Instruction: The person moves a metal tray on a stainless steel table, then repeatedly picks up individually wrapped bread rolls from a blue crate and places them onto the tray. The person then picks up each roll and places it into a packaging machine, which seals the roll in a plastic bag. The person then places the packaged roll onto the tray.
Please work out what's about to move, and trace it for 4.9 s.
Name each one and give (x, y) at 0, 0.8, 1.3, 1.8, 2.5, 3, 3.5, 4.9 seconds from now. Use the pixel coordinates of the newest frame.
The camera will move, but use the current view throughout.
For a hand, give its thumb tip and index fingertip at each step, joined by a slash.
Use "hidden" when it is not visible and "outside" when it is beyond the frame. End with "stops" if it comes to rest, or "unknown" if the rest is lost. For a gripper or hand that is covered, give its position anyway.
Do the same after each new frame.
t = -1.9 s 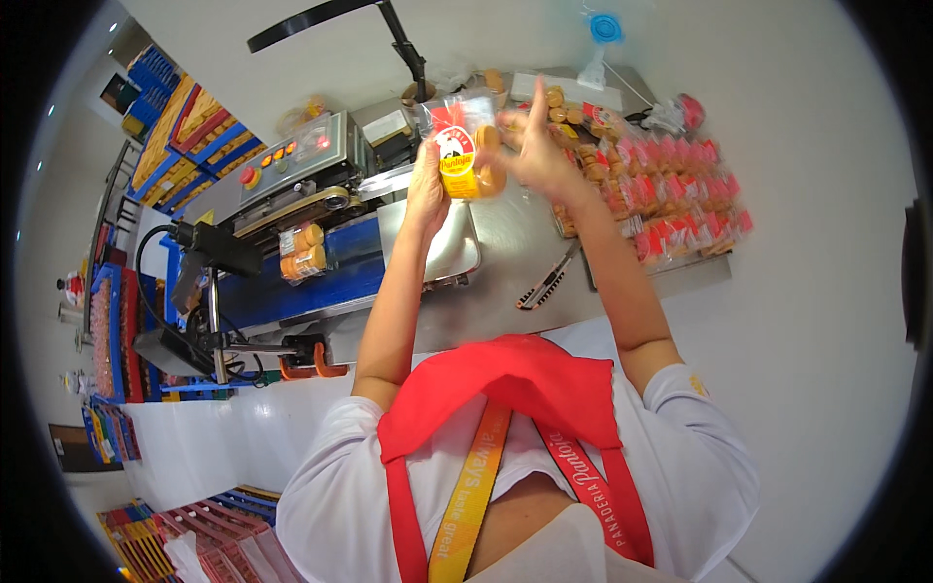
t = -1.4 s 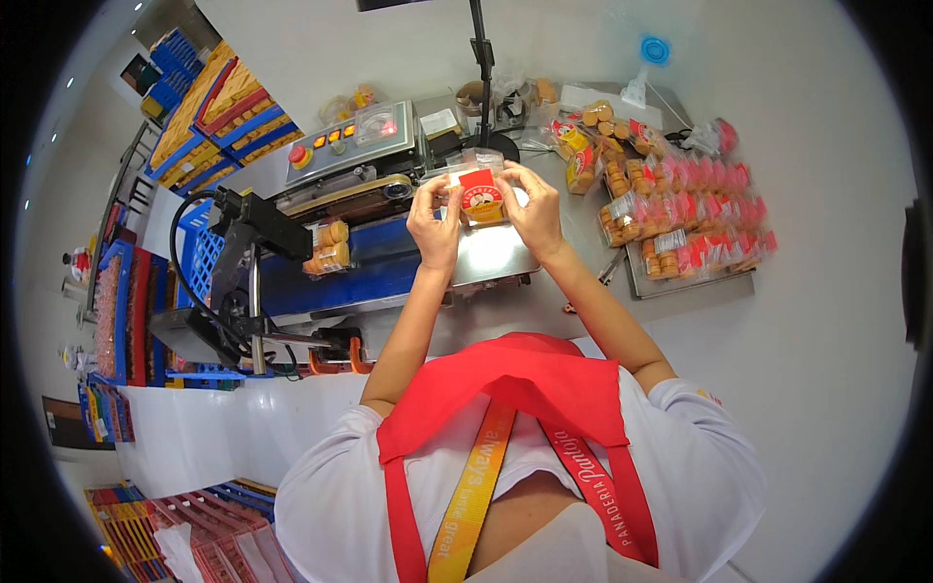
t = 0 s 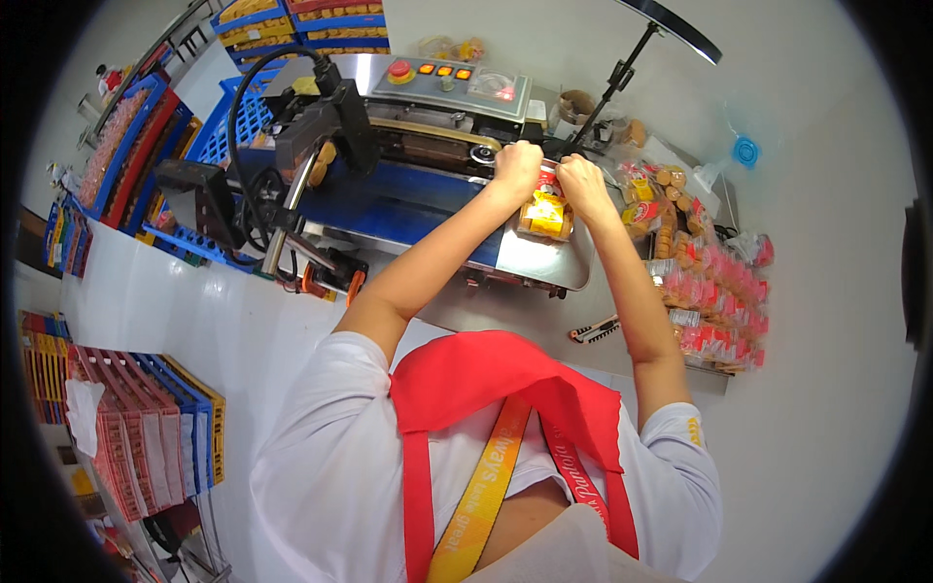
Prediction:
bread pack with red and yellow label: (547, 207) (493, 190) (354, 166) (354, 166) (354, 166) (354, 166) (354, 166) hidden
bread pack with red and yellow label: (641, 217) (639, 214) (642, 196) (631, 166) (592, 166) (572, 194) (571, 197) (548, 202)
left hand: (533, 167)/(530, 163) (467, 205)/(466, 174) (623, 218)/(624, 162) (604, 142)/(626, 158) (562, 162)/(576, 152) (550, 183)/(543, 173) (540, 178)/(538, 172) (526, 170)/(529, 165)
right hand: (565, 180)/(568, 180) (644, 202)/(648, 198) (647, 168)/(651, 171) (662, 134)/(701, 112) (581, 195)/(633, 173) (590, 201)/(595, 195) (590, 194)/(589, 194) (560, 182)/(561, 180)

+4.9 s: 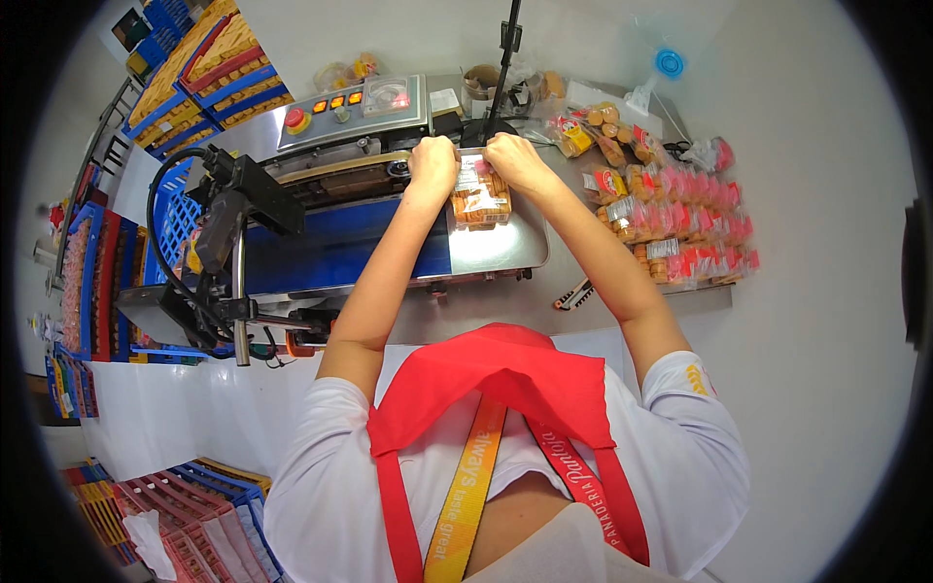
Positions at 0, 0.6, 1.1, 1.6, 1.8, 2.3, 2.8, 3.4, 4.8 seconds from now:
bread pack with red and yellow label: (480, 191) (438, 202) (418, 200) (372, 214) (372, 214) (372, 214) (372, 214) (372, 214) hidden
bread pack with red and yellow label: (606, 184) (606, 184) (612, 176) (578, 137) (560, 142) (515, 166) (522, 160) (522, 172) (477, 136)
left hand: (453, 165)/(454, 158) (412, 210)/(407, 183) (423, 196)/(414, 166) (558, 139)/(543, 108) (536, 143)/(510, 100) (502, 163)/(482, 118) (498, 156)/(475, 141) (508, 167)/(493, 152) (428, 132)/(444, 114)
right hand: (489, 164)/(490, 161) (427, 177)/(432, 163) (603, 166)/(608, 164) (579, 101)/(590, 105) (592, 124)/(591, 130) (547, 174)/(521, 147) (541, 168)/(535, 148) (534, 190)/(517, 155) (492, 167)/(556, 107)

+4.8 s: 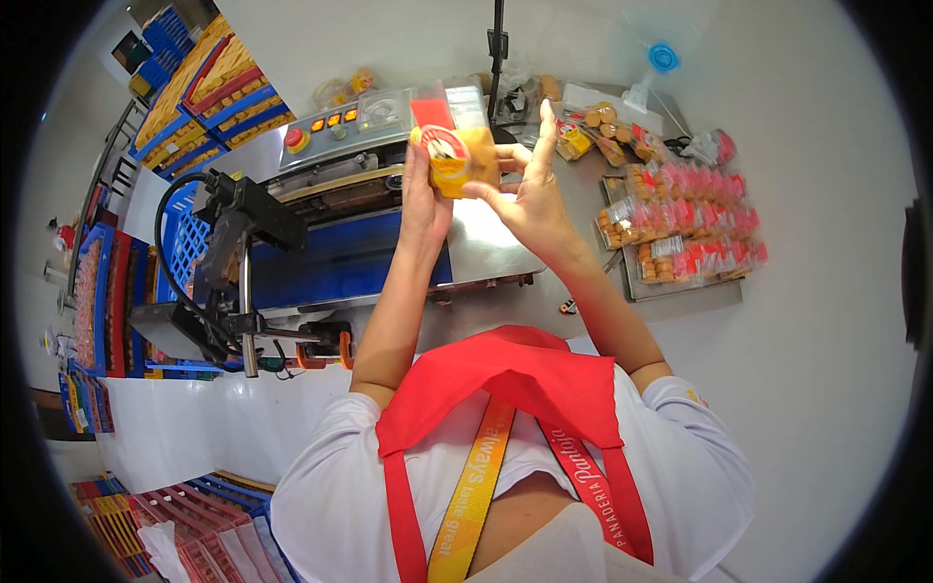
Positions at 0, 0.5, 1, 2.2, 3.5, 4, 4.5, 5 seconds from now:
bread pack with red and yellow label: (456, 149) (486, 188) (478, 199) (479, 195) (259, 257) stops
bread pack with red and yellow label: (615, 224) (615, 224) (615, 224) (615, 224) (641, 193) (613, 192) (541, 194) (514, 161)
left hand: (422, 145)/(437, 126) (462, 180)/(451, 166) (449, 179)/(451, 173) (450, 170)/(451, 165) (579, 238)/(579, 188) (561, 191)/(541, 122) (475, 155)/(515, 159) (495, 172)/(478, 128)
right hand: (485, 176)/(546, 111) (506, 179)/(508, 173) (502, 177)/(500, 174) (489, 163)/(492, 161) (613, 171)/(620, 166) (576, 141)/(586, 144) (539, 153)/(530, 78) (584, 112)/(607, 81)

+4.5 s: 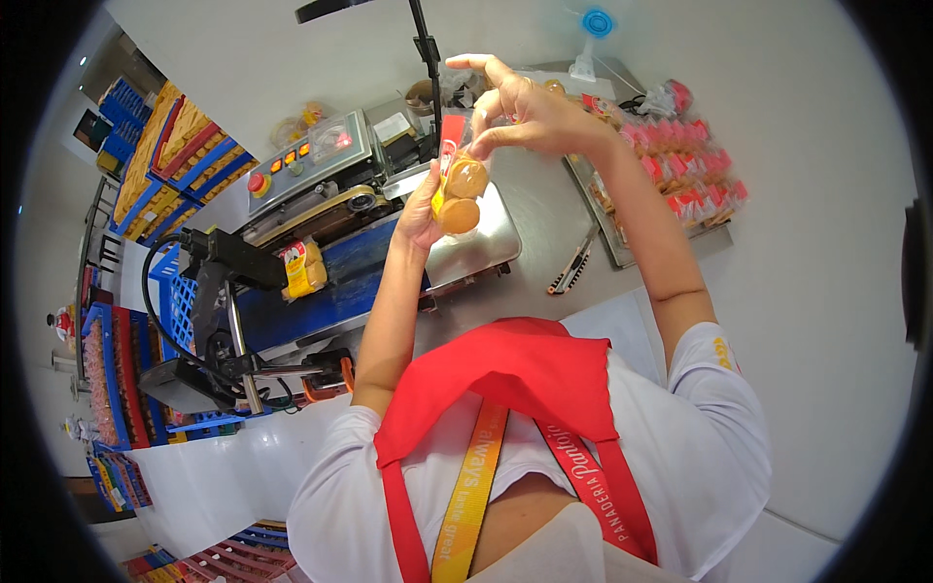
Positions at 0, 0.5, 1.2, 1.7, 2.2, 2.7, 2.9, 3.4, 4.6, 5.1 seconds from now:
bread pack with red and yellow label: (459, 181) (445, 158) (426, 170) (437, 179) (443, 194) (449, 209) (450, 209) (432, 214) (440, 213) (443, 218)
left hand: (423, 161)/(465, 156) (442, 172)/(421, 135) (442, 193)/(396, 149) (456, 201)/(413, 159) (422, 188)/(408, 182) (418, 199)/(417, 196) (421, 195)/(422, 189) (407, 202)/(392, 188) (410, 202)/(400, 190) (411, 201)/(400, 193)
right hand: (474, 144)/(451, 76) (513, 94)/(530, 59) (471, 73)/(474, 77) (468, 174)/(470, 161) (463, 181)/(465, 180) (463, 183)/(463, 184) (466, 181)/(466, 180) (476, 166)/(480, 152) (455, 187)/(453, 186) (459, 185)/(457, 177)

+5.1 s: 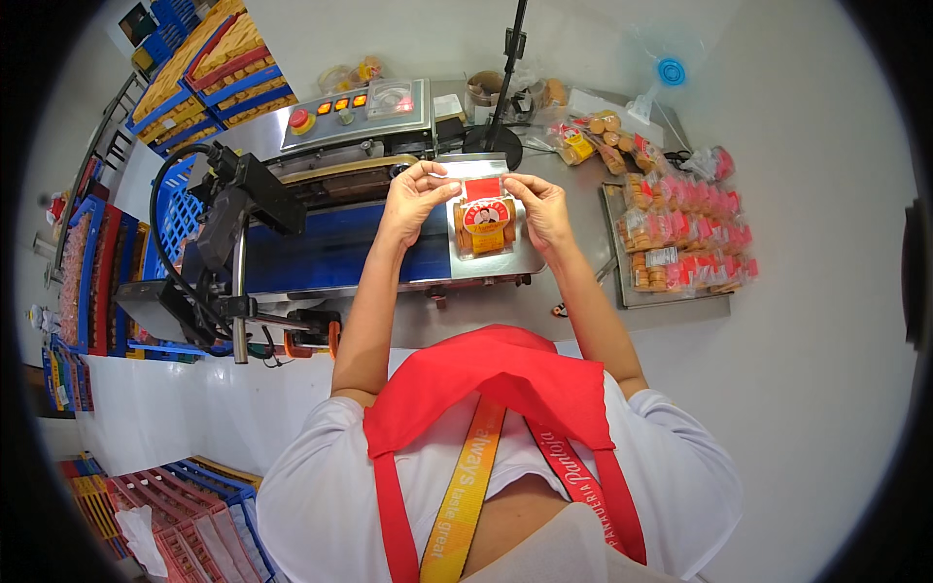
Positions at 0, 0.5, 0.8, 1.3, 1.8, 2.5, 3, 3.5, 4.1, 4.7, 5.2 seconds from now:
bread pack with red and yellow label: (483, 213) (475, 193) (474, 196) (450, 207) (300, 240) stops
bread pack with red and yellow label: (653, 268) (653, 268) (653, 268) (653, 268) (653, 268) (668, 263) (591, 184) (517, 168) (548, 166) (722, 175) (710, 180)
left hand: (455, 187)/(446, 175) (455, 163)/(451, 157) (454, 167)/(453, 163) (408, 211)/(403, 179) (375, 208)/(364, 176) (586, 289)/(601, 247) (575, 178)/(575, 152) (478, 145)/(507, 140) (536, 146)/(520, 112) (718, 204)/(705, 134) (711, 162)/(709, 176)
right hand: (507, 185)/(506, 178) (498, 167)/(499, 162) (487, 170)/(491, 167) (408, 191)/(425, 178) (674, 273)/(682, 269) (672, 243)/(677, 242) (617, 167)/(642, 107) (550, 152)/(620, 85) (569, 155)/(567, 132) (712, 197)/(702, 185) (725, 201)/(720, 198)

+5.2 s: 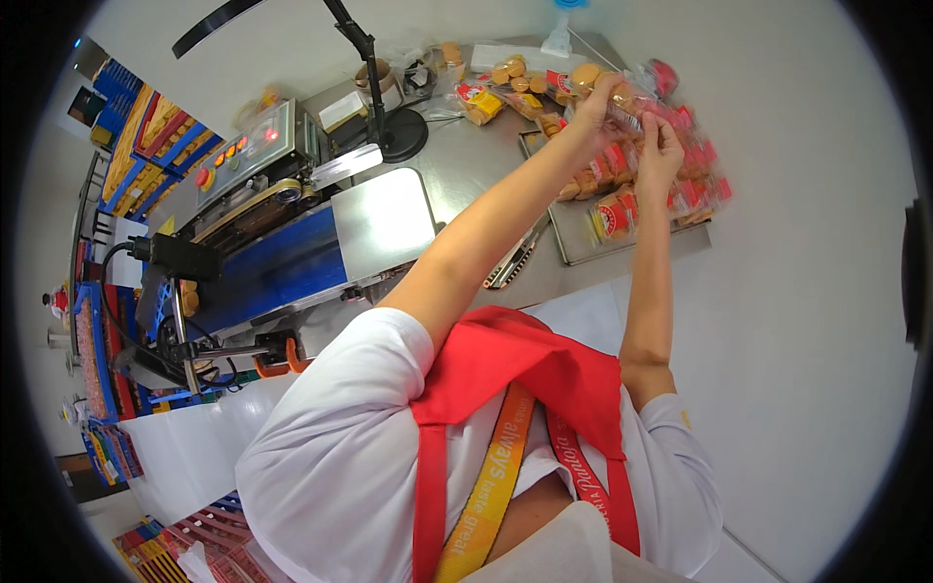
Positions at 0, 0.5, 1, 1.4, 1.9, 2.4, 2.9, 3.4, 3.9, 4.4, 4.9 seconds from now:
bread pack with red and yellow label: (612, 96) (472, 108) (369, 168) (356, 177) (359, 181) (358, 187) (357, 197) (369, 197) (370, 196) (327, 216) (304, 230)
left hand: (618, 75)/(624, 92) (455, 103)/(452, 85) (365, 188)/(340, 170) (349, 181)/(323, 173) (332, 177)/(330, 174) (332, 178)/(331, 173) (329, 183)/(319, 173) (336, 174)/(328, 172) (339, 175)/(339, 169) (319, 232)/(304, 210) (291, 251)/(274, 230)
right hand: (646, 116)/(641, 114) (442, 77)/(453, 70) (385, 178)/(402, 144) (381, 161)/(383, 156) (382, 158)/(382, 159) (376, 157)/(374, 157) (374, 166)/(376, 161) (378, 160)/(384, 153) (368, 174)/(371, 169) (307, 209)/(322, 185) (584, 185)/(608, 180)

